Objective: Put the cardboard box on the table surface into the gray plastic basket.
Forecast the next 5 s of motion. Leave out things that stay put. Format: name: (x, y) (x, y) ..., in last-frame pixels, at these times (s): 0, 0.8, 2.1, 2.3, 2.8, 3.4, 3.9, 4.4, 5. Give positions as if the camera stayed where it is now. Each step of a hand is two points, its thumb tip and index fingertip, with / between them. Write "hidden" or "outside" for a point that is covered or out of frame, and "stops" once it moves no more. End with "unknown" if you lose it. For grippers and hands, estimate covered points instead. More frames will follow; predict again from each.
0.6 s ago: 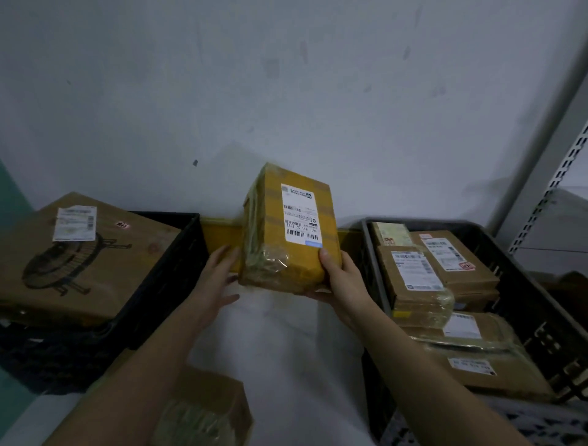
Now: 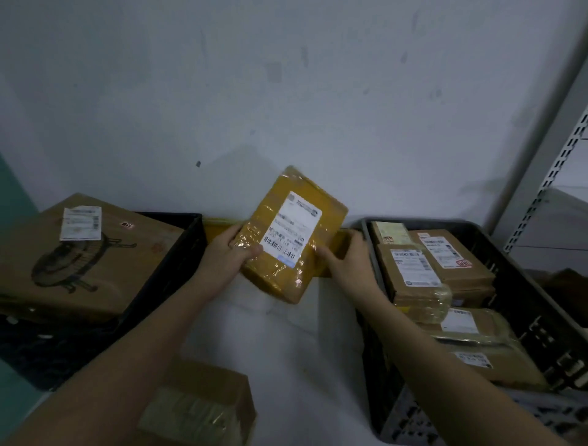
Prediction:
yellow taped parcel box: (290, 234) (305, 222) (524, 306) (504, 312) (510, 312) stops
brown cardboard box with yellowish tape and red characters: (195, 406) (195, 406) (195, 406) (195, 406) (195, 406) (178, 434) (179, 417) (239, 372) (236, 278)
left hand: (262, 248)/(259, 225) (262, 218)/(227, 189) (439, 352)/(412, 326) (441, 354)/(416, 333) (441, 347)/(413, 320) outside outside (201, 395)/(192, 387) (211, 292)/(244, 303)
right hand: (315, 245)/(342, 228) (326, 230)/(328, 234) outside (563, 323)/(570, 322) (572, 328)/outside (285, 402)/(286, 372) (211, 396)/(236, 363) (258, 363)/(265, 346) (252, 366)/(240, 332)

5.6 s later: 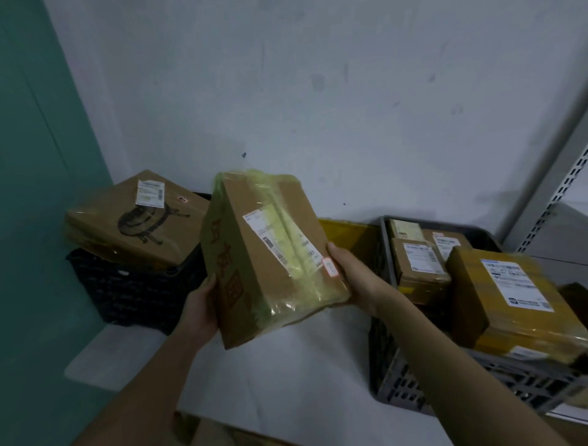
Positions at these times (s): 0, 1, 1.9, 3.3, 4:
brown cardboard box with yellowish tape and red characters: (271, 256) (282, 230) (269, 230) (516, 172) (496, 207)
left hand: (216, 274)/(231, 269) (272, 256)/(254, 221) (270, 227)/(254, 210) (401, 294)/(389, 261) (402, 291)/(389, 264)
right hand: (330, 239)/(319, 256) (318, 256)/(325, 240) (317, 204)/(342, 171) (564, 184)/(575, 179) (531, 206)/(520, 204)

